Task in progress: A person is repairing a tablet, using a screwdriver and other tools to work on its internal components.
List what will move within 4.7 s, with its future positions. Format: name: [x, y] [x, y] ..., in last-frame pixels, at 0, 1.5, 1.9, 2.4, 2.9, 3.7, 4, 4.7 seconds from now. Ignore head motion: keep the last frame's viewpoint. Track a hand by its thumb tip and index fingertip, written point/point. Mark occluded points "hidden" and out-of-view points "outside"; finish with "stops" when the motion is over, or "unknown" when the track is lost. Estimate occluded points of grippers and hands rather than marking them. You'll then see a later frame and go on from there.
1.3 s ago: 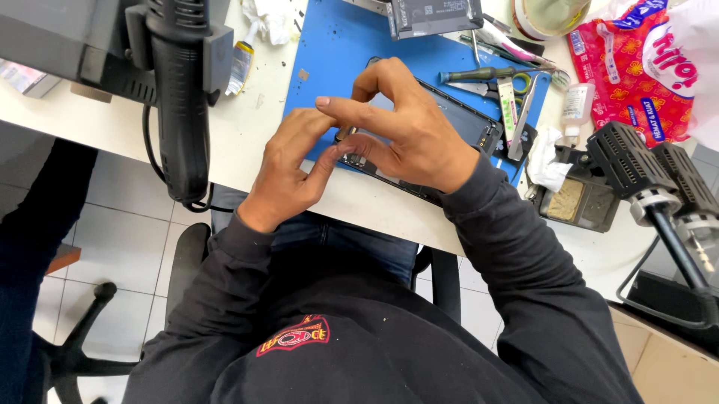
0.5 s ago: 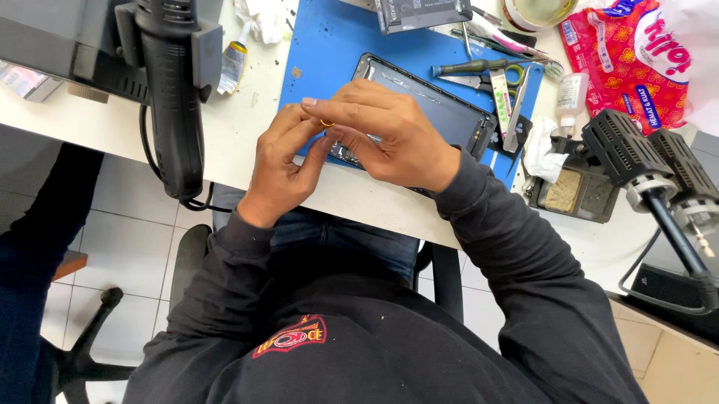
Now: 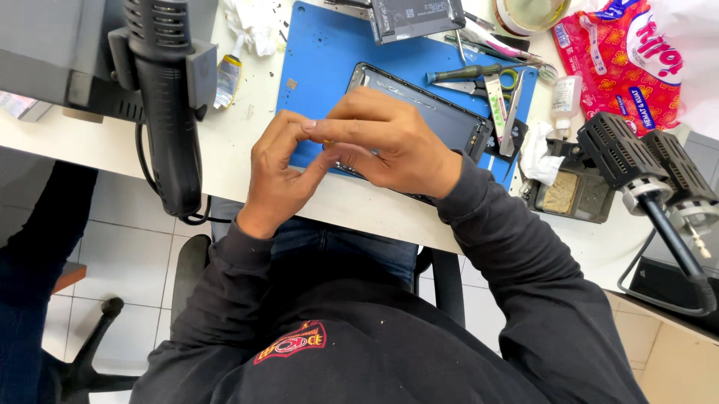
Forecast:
gold precision screwdriver: hidden hidden hidden hidden [360, 91] [382, 71] [390, 64] [429, 46]
left hand: [337, 145]/[322, 137] [328, 144]/[309, 143] [284, 131]/[296, 120] [285, 133]/[301, 123] [328, 143]/[323, 136] [291, 107]/[287, 106] [290, 112]/[286, 102] [286, 124]/[290, 111]
right hand: [328, 148]/[308, 129] [309, 154]/[294, 134] [327, 139]/[305, 114] [333, 132]/[311, 101] [362, 86]/[364, 39] [383, 62]/[396, 10] [394, 53]/[407, 1] [440, 31]/outside

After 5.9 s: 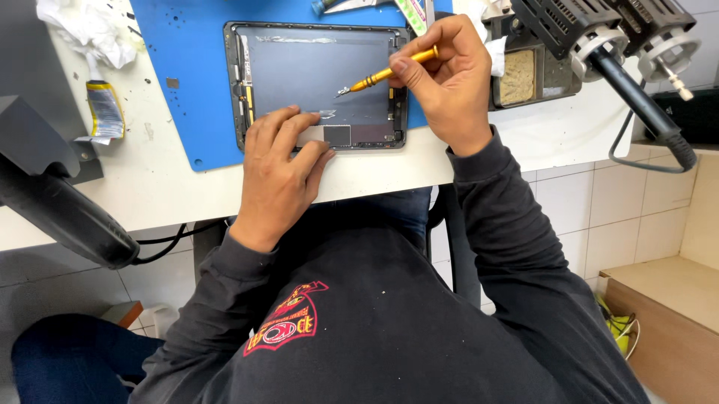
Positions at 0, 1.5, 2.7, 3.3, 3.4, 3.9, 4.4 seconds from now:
gold precision screwdriver: [390, 72] [321, 37] hidden hidden hidden [329, 41] [329, 41]
opened tablet housing: [317, 86] [309, 124] [334, 26] [326, 77] [323, 87] [329, 124] [325, 129]
left hand: [330, 144]/[318, 151] [312, 177]/[304, 184] [262, 146]/[171, 67] [234, 117]/[221, 61] [236, 118]/[228, 66] [239, 125]/[238, 81] [238, 126]/[238, 82]
right hand: [394, 60]/[422, 47] [347, 38]/[335, 27] [416, 37]/[404, 45] [456, 45]/[464, 10] [438, 63]/[440, 36] [425, 115]/[423, 87] [420, 119]/[413, 96]

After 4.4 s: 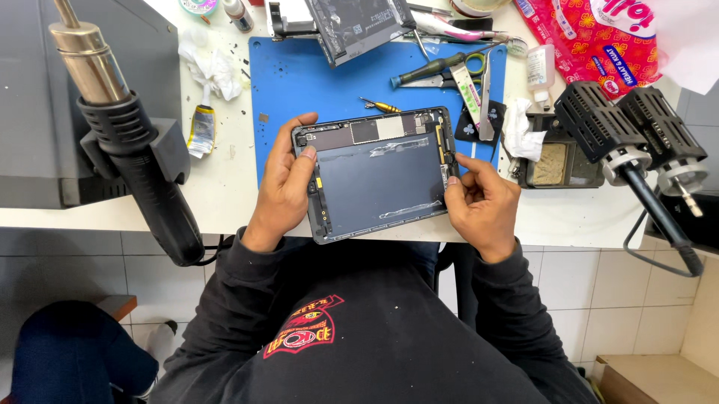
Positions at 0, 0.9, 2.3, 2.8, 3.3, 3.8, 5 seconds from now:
green metal tweezers: hidden hidden hidden hidden [472, 10] [423, 126] [402, 152]
left hand: [307, 159]/[315, 125] [358, 187]/[320, 139] [365, 225]/[334, 156] [366, 224]/[336, 153] [367, 224]/[337, 155] stops
right hand: [457, 179]/[456, 160] [456, 191]/[454, 173] [433, 34]/[437, 42] [455, 39]/[444, 34] [473, 17]/[478, 15] [409, 129]/[403, 122] [388, 145]/[386, 134]

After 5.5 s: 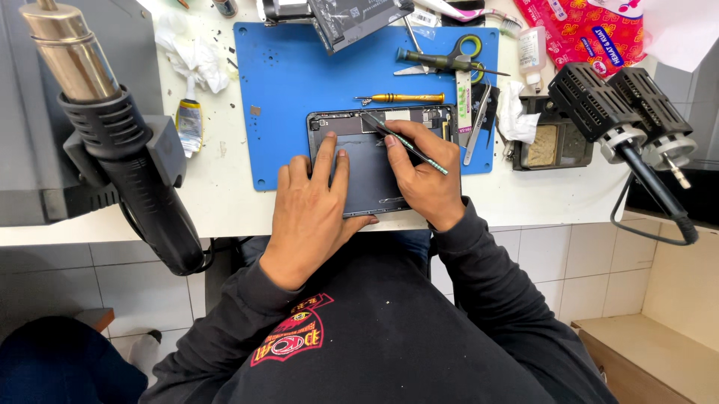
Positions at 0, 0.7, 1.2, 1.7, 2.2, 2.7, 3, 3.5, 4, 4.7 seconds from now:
green metal tweezers: [407, 145] [391, 157] [378, 167] [376, 168] [375, 167] [375, 168] [375, 167] [377, 170] [386, 169] [409, 163]
right hand: [392, 138]/[388, 127] [373, 151]/[377, 135] [365, 158]/[366, 144] [362, 156]/[363, 145] [361, 155]/[365, 144] [362, 156]/[364, 145] [363, 156]/[364, 145] [365, 158]/[364, 147] [372, 158]/[372, 145] [392, 155]/[394, 144]

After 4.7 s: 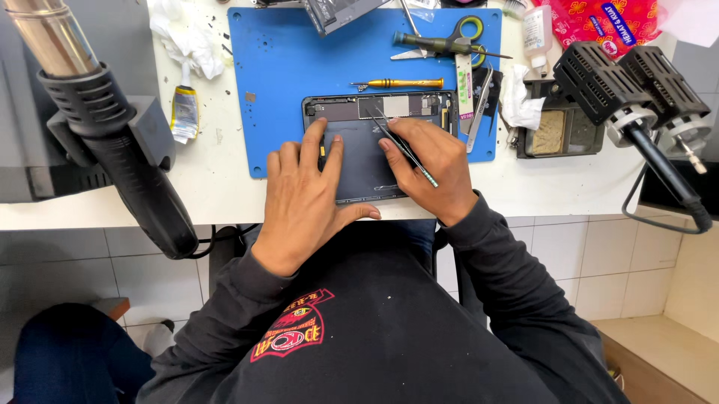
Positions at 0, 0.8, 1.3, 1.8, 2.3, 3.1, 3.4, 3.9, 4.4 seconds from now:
green metal tweezers: [403, 148] [406, 153] [407, 156] [407, 156] [407, 155] [409, 154] [413, 159] [416, 162] [410, 155]
left hand: [380, 214]/[337, 140] [309, 110]/[309, 112] [308, 110]/[307, 117] [301, 112]/[301, 100] [307, 108]/[307, 111] [319, 132]/[303, 99] [321, 137]/[302, 103] [321, 136]/[304, 101] [320, 134]/[310, 111]
right hand: [386, 140]/[389, 129] [385, 147]/[390, 133] [386, 149]/[391, 135] [386, 148]/[391, 136] [385, 150]/[390, 136] [388, 147]/[393, 135] [396, 153]/[399, 137] [402, 154]/[402, 141] [396, 147]/[392, 135]

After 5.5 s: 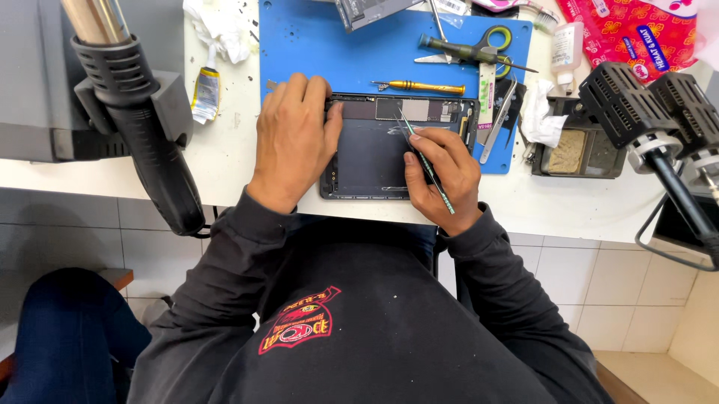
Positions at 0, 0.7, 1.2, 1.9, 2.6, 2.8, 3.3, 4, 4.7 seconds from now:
green metal tweezers: [427, 163] [411, 169] [402, 165] [402, 163] [408, 168] [410, 166] [397, 124] stops
left hand: [335, 106]/[326, 99] [332, 104]/[328, 99] [326, 101]/[329, 100] [324, 103]/[330, 103] [332, 122]/[328, 103] [331, 124]/[327, 103] [332, 143]/[331, 113] [329, 144]/[328, 118] [334, 143]/[334, 114]
right hand: [409, 152]/[410, 139] [392, 162]/[391, 152] [389, 155]/[383, 144] [390, 154]/[385, 145] [390, 161]/[391, 151] [392, 155]/[392, 147] [376, 126]/[374, 112] stops

